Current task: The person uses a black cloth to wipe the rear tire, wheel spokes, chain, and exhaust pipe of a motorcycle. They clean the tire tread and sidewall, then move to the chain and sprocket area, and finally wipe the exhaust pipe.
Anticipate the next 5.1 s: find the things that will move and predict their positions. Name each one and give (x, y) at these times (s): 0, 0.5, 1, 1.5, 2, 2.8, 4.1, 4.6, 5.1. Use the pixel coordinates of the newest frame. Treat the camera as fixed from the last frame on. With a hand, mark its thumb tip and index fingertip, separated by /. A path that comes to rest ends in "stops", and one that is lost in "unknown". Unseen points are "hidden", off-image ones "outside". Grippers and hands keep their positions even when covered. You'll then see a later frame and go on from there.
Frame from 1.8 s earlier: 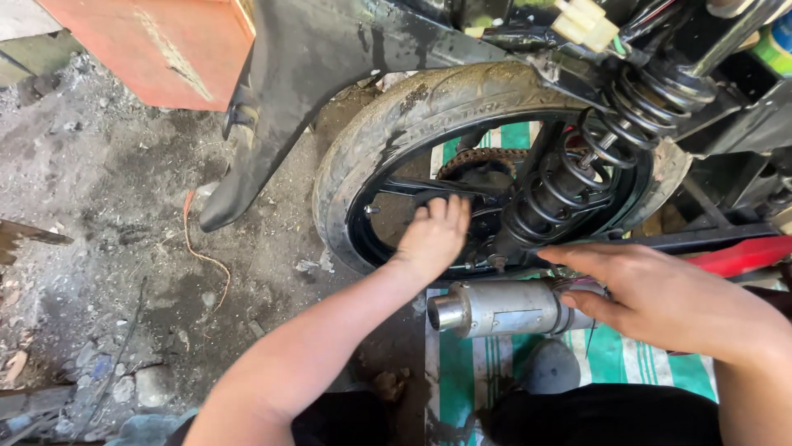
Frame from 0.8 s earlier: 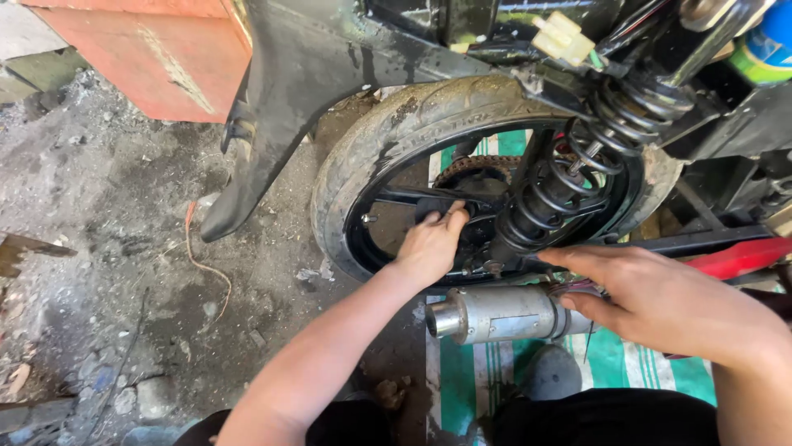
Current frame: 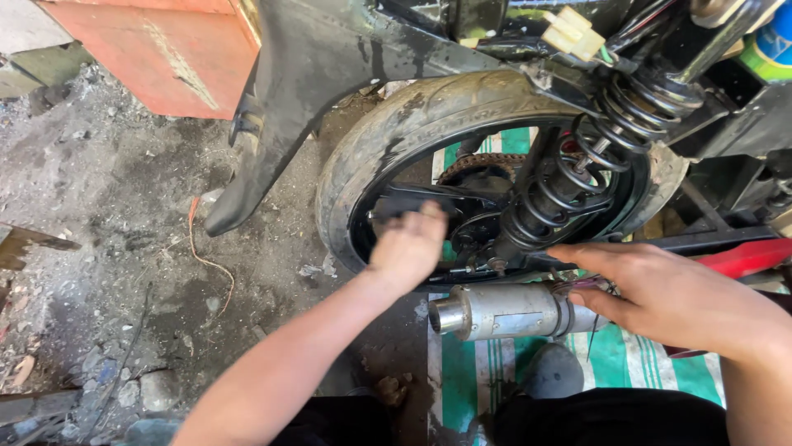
black cloth: (402, 208) (444, 201) (398, 190) (469, 186) (417, 194) (461, 207) (477, 203) (451, 199) (466, 200)
left hand: (421, 234)/(432, 206) (453, 228)/(464, 210) (403, 218)/(413, 191) (477, 207)/(481, 194) (421, 227)/(432, 201) (457, 221)/(467, 191) (480, 241)/(502, 227) (438, 201)/(443, 176) (461, 215)/(458, 202)

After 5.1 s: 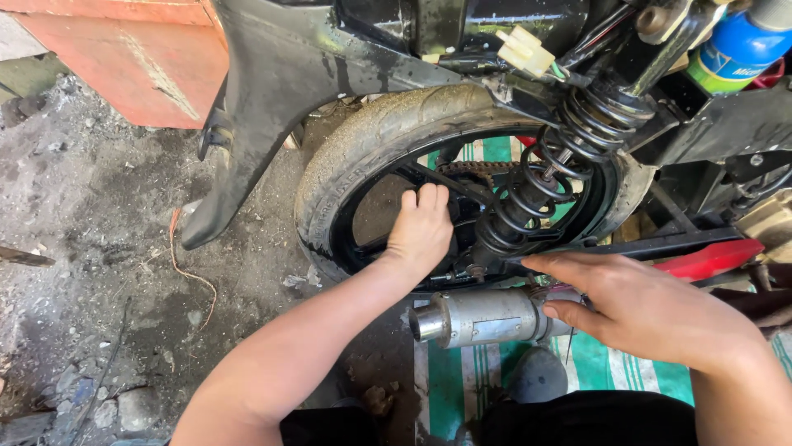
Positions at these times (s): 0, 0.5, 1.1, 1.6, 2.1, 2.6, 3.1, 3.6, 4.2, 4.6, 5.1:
black cloth: (445, 207) (419, 210) (439, 204) (429, 214) (390, 232) (450, 226) (435, 233) (403, 254) (435, 236) (436, 216) (433, 233)
left hand: (441, 222)/(438, 209) (394, 207)/(408, 182) (424, 232)/(462, 202) (411, 222)/(437, 195) (363, 218)/(368, 202) (444, 234)/(448, 206) (431, 240)/(433, 220) (395, 263)/(396, 242) (433, 240)/(435, 229) (416, 249)/(442, 223) (426, 265)/(439, 234)
right hand: (544, 308)/(522, 258) (550, 307)/(526, 258) (536, 306)/(515, 257) (550, 307)/(530, 258) (543, 307)/(521, 259) (536, 310)/(513, 263) (530, 310)/(508, 263) (534, 309)/(512, 261) (535, 312)/(511, 263) (527, 313)/(503, 267) (529, 312)/(504, 266)

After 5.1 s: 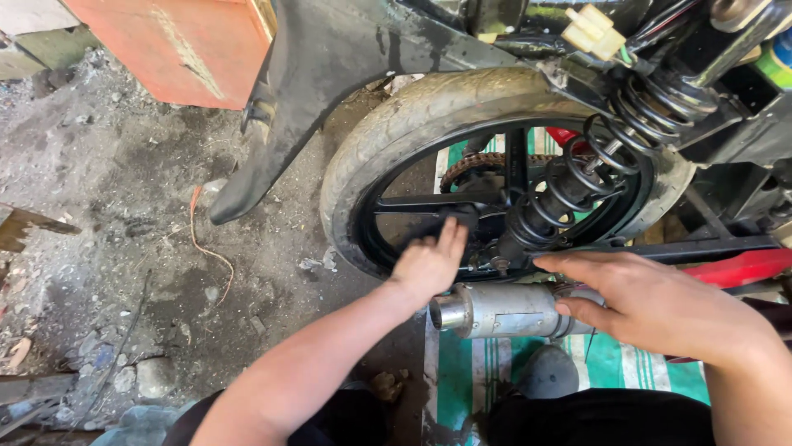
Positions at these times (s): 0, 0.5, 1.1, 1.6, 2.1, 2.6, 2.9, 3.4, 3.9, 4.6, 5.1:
black cloth: (455, 223) (457, 197) (388, 312) (391, 267) (386, 217) (386, 243) (395, 196) (373, 235) (369, 238) (372, 237) (372, 222)
left hand: (447, 256)/(462, 225) (451, 218)/(470, 193) (370, 296)/(374, 281) (331, 287)/(329, 263) (323, 272)/(326, 252) (326, 270)/(330, 251) (321, 275)/(326, 255) (327, 277)/(333, 258) (327, 280)/(332, 259) (327, 280)/(332, 257) (321, 281)/(324, 260)
right hand: (558, 306)/(533, 259) (553, 304)/(530, 257) (407, 344)/(414, 317) (396, 260)/(405, 258) (386, 206)/(393, 197) (378, 251)/(384, 240) (398, 187)/(413, 174) (363, 234)/(373, 226) (365, 240)/(372, 229) (363, 238)/(372, 226) (366, 216)/(378, 207)

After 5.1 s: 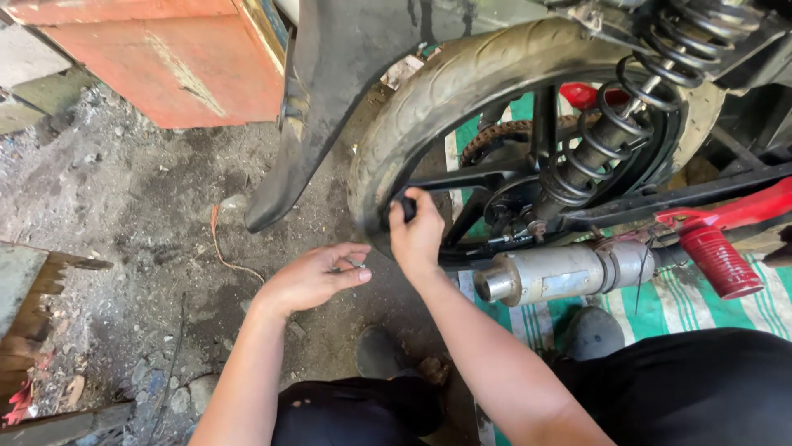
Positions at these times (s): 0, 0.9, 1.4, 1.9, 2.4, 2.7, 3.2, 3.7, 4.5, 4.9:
black cloth: (402, 209) (405, 199) (497, 174) (411, 208) (405, 220) (425, 179) (399, 224) (428, 177) (404, 203) (412, 191)
right hand: (395, 204)/(405, 193) (402, 190)/(409, 181) (528, 162)/(536, 161) (408, 201)/(411, 186) (399, 225)/(403, 213) (415, 173)/(430, 160) (393, 223)/(399, 213) (439, 147)/(455, 140) (402, 190)/(413, 182) (409, 175)/(422, 171)

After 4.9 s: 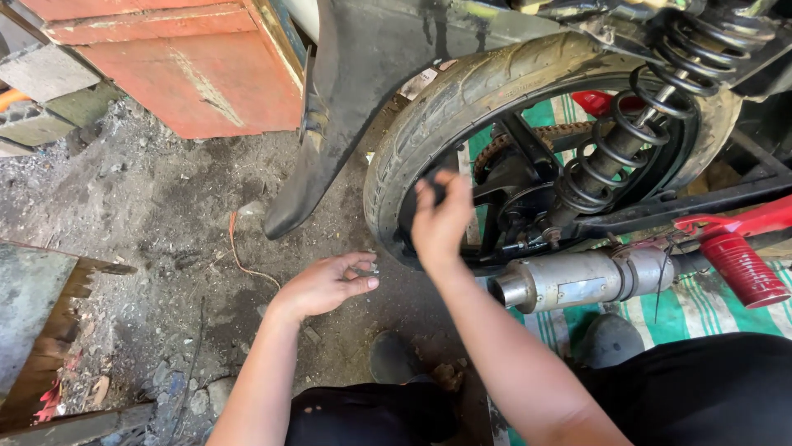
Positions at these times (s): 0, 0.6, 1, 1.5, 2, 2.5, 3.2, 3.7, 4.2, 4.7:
black cloth: (427, 198) (422, 243) (461, 154) (428, 248) (411, 215) (431, 179) (428, 256) (502, 169) (508, 177) (477, 214)
motorcycle rear wheel with black spokes: (548, 156) (545, 153) (547, 154) (544, 152) (545, 156) (545, 159) (542, 158) (533, 160) stops
left hand: (378, 281)/(373, 261) (374, 281)/(370, 261) (374, 282)/(369, 261) (372, 279)/(367, 257) (375, 279)/(371, 258) (374, 281)/(368, 260) (425, 271)/(428, 223) (493, 193)/(501, 164) (492, 187)/(493, 169) (471, 224)/(469, 202)
right hand: (423, 182)/(436, 178) (418, 254)/(420, 243) (471, 141)/(490, 120) (428, 261)/(427, 245) (410, 209)/(416, 198) (437, 165)/(451, 154) (437, 224)/(427, 217) (603, 326)/(562, 303) (632, 343)/(587, 313) (632, 348)/(585, 328)

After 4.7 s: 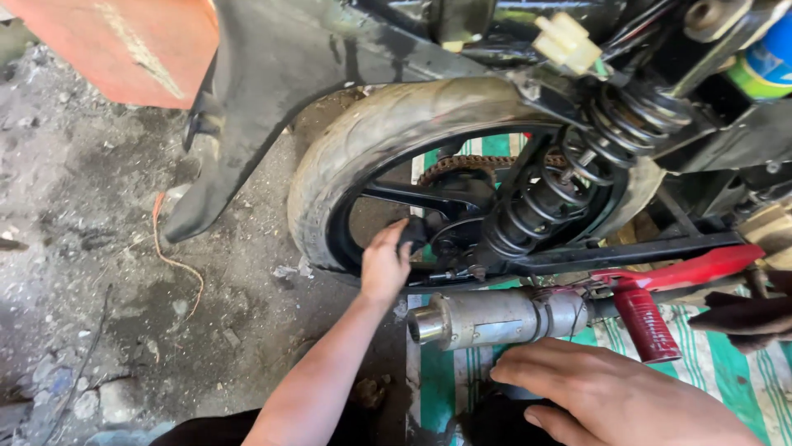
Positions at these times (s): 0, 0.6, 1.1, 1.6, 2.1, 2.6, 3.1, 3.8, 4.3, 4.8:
black cloth: (413, 234) (435, 213) (415, 230) (418, 218) (423, 231) (421, 268) (421, 227) (420, 245) (419, 226) (393, 233)
left hand: (406, 244)/(406, 220) (429, 221)/(435, 196) (414, 233)/(417, 237) (410, 226)/(413, 218) (421, 228)/(419, 233) (417, 274)/(425, 264) (421, 222)/(419, 209) (408, 234)/(410, 254) (417, 212)/(420, 212) (379, 252)/(383, 241)
right hand: (524, 411)/(486, 380) (538, 408)/(502, 371) (528, 407)/(490, 370) (544, 412)/(505, 370) (529, 417)/(490, 381) (538, 418)/(499, 387) (537, 413)/(502, 377) (537, 414)/(499, 380) (533, 421)/(493, 383) (538, 413)/(501, 378)

